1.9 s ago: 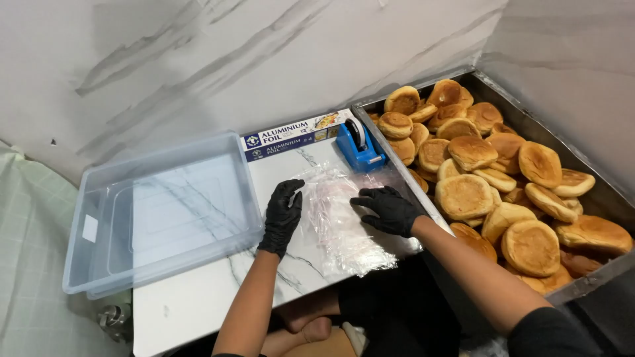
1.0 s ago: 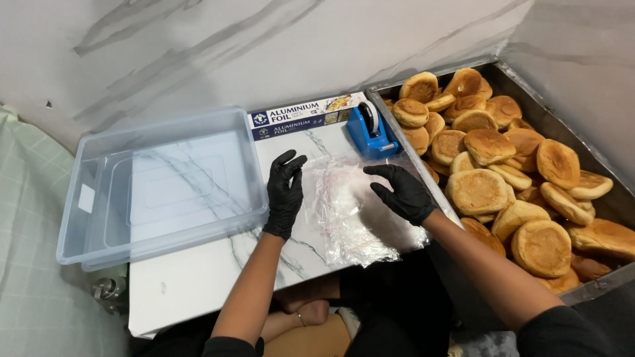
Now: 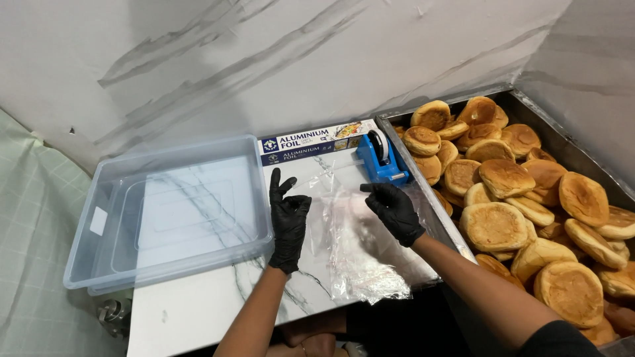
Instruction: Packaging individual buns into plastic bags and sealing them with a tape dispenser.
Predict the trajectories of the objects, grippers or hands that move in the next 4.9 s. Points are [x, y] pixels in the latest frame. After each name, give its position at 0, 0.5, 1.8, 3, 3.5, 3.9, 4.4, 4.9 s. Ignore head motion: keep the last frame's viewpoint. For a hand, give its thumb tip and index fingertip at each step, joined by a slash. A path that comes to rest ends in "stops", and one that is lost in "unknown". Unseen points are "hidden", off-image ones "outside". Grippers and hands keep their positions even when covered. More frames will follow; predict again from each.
clear plastic bag: [342, 213] [360, 188] [334, 224] [338, 231] [344, 227] [343, 231] [334, 237] [346, 218]
left hand: [310, 200]/[275, 172] [336, 215]/[320, 185] [314, 194]/[307, 182] [320, 202]/[320, 198] [323, 209]/[330, 206] [319, 207]/[322, 209] [308, 201]/[312, 202] [316, 199]/[314, 184]
right hand: [363, 197]/[364, 182] [371, 188]/[371, 182] [349, 212]/[344, 209] [362, 197]/[361, 193] [369, 192]/[364, 190] [369, 197]/[365, 191] [364, 198]/[358, 193] [377, 179]/[371, 178]

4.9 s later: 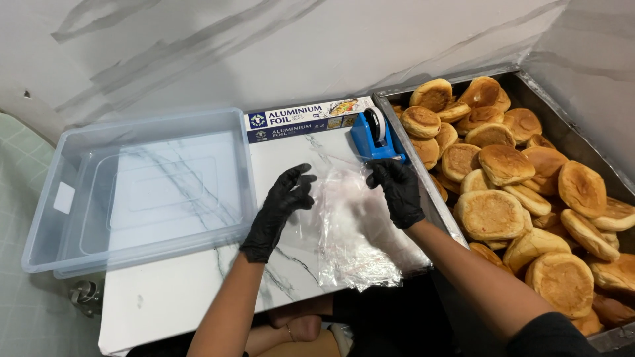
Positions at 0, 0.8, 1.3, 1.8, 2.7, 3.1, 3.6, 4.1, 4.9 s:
clear plastic bag: [339, 203] [338, 210] [355, 167] [346, 171] [343, 175] [344, 231] [339, 232] [344, 229] [358, 226]
left hand: [309, 183]/[307, 166] [300, 179]/[301, 173] [314, 191]/[294, 173] [337, 201]/[334, 186] [275, 177]/[294, 161] [268, 179]/[321, 172] [304, 192]/[311, 188] [314, 193]/[313, 188] [319, 195]/[320, 190]
right hand: [375, 163]/[368, 162] [367, 165]/[373, 155] [390, 153]/[397, 148] [387, 155]/[393, 151] [383, 164]/[378, 160] [361, 182]/[352, 185] [357, 185]/[350, 193] [366, 177]/[360, 189] [488, 145]/[496, 142]

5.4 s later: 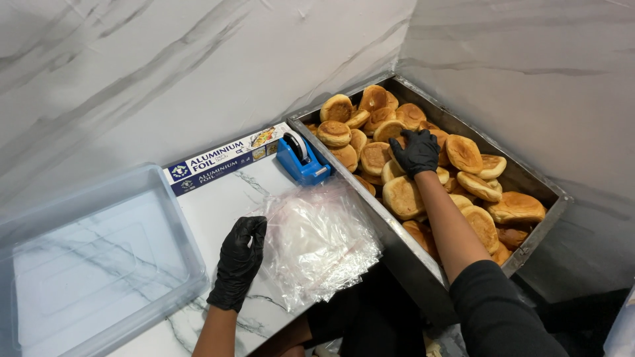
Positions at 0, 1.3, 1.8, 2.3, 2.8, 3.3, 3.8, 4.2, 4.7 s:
clear plastic bag: [308, 243] [305, 246] [300, 259] [297, 254] [292, 240] [290, 242] [286, 243] [286, 243] [275, 223]
golden-brown round bun: [414, 157] [356, 146] [275, 192] [272, 190] [279, 196] [282, 219] [278, 228] [281, 234] [280, 207]
left hand: [262, 224]/[263, 218] [258, 234]/[259, 227] [271, 224]/[272, 224] [266, 222]/[268, 221] [253, 218]/[255, 218] [255, 216]/[256, 216] [252, 216]/[254, 218] [255, 218]/[256, 221] [229, 214]/[241, 199]
right hand: [390, 138]/[403, 134] [360, 131]/[363, 121] [284, 186]/[278, 157] [282, 192]/[270, 179] [284, 206]/[278, 186] [284, 217]/[277, 208] [284, 236]/[276, 222] [283, 230]/[281, 227] [283, 198]/[284, 191]

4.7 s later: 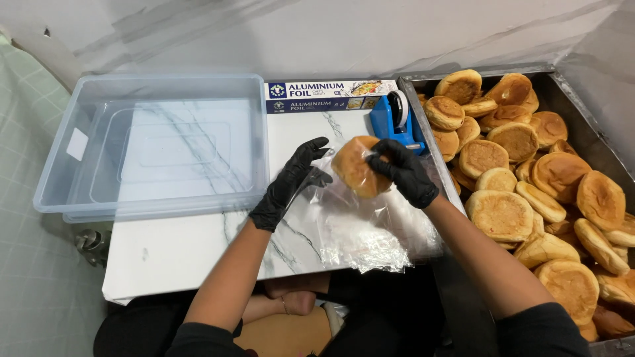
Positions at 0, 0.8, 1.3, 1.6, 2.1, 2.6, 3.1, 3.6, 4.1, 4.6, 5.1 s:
clear plastic bag: [347, 180] [338, 164] [339, 162] [341, 165] [338, 164] [337, 164] [333, 172] [337, 174] [345, 165] [351, 167] [352, 166]
golden-brown round bun: [362, 167] [363, 152] [355, 156] [356, 161] [344, 160] [344, 162] [341, 170] [343, 173] [349, 164] stops
left hand: [311, 152]/[326, 143] [333, 168]/[337, 144] [334, 175]/[336, 146] [343, 176]/[341, 151] [334, 172]/[330, 147] [335, 167]/[333, 145] [339, 171]/[338, 153] [338, 166]/[339, 148] [337, 171]/[337, 148] [336, 170]/[338, 144] [333, 171]/[334, 150]
right hand: [366, 160]/[370, 153] [374, 146]/[374, 141] [364, 163]/[365, 140] [364, 162]/[366, 150] [364, 163]/[368, 153] [365, 144]/[366, 130] [355, 157]/[352, 163] [364, 161]/[372, 175] [371, 152]/[375, 151] [392, 126]/[375, 135] [377, 153]/[383, 156]

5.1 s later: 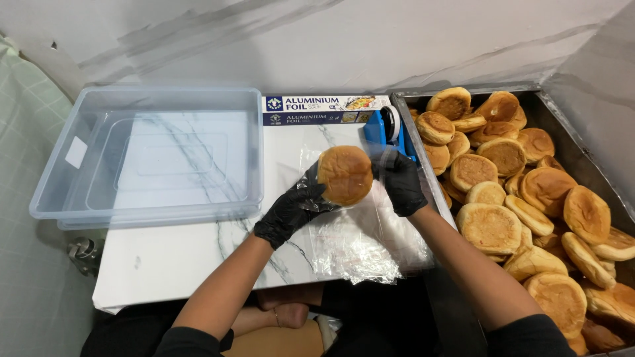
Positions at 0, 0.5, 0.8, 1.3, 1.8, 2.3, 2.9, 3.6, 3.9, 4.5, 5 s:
clear plastic bag: [347, 177] [336, 175] [336, 172] [341, 167] [356, 161] [333, 166] [332, 167] [337, 164] [353, 156] [349, 170] [348, 179]
golden-brown round bun: [344, 176] [328, 172] [328, 170] [333, 173] [349, 159] [332, 165] [332, 165] [335, 161] [348, 155] [333, 172] [331, 180]
left hand: [328, 181]/[330, 161] [321, 174]/[323, 160] [321, 173]/[323, 156] [336, 176]/[333, 155] [322, 168]/[327, 156] [337, 180]/[331, 164] [352, 211]/[351, 203] [348, 209]/[339, 181] [293, 158]/[319, 159] [328, 165]/[327, 155] [325, 173]/[326, 167]
right hand: [372, 164]/[378, 167] [360, 167]/[367, 165] [366, 164]/[365, 160] [373, 160]/[360, 157] [372, 164]/[364, 159] [352, 176]/[351, 165] [350, 189]/[346, 177] [370, 179]/[368, 182] [364, 160]/[367, 157] [363, 163]/[365, 183] [362, 166]/[359, 145]

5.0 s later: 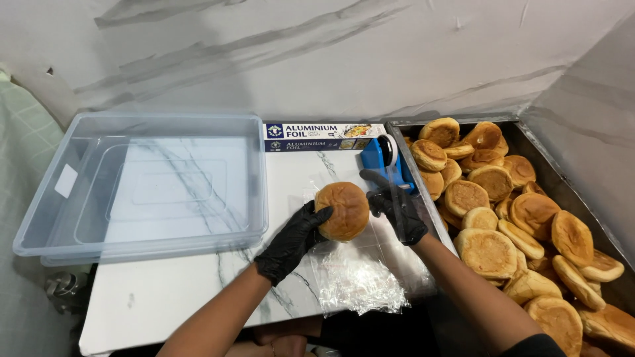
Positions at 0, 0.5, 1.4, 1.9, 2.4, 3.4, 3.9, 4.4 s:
clear plastic bag: [355, 208] [346, 191] [339, 180] [338, 180] [345, 188] [345, 209] [341, 209] [339, 210]
golden-brown round bun: [341, 210] [329, 195] [322, 188] [322, 188] [333, 198] [345, 221] [341, 220] [340, 221]
left hand: [337, 204]/[335, 196] [324, 195]/[325, 186] [317, 198]/[314, 181] [323, 200]/[320, 179] [339, 209]/[331, 189] [334, 207]/[336, 185] [321, 195]/[330, 187] [310, 201]/[326, 187]
right hand: [367, 195]/[363, 174] [432, 175]/[389, 176] [398, 173]/[388, 166] [362, 195]/[351, 183] [364, 195]/[349, 193] [361, 193]/[345, 192] [365, 193]/[344, 197] [365, 196]/[346, 199]

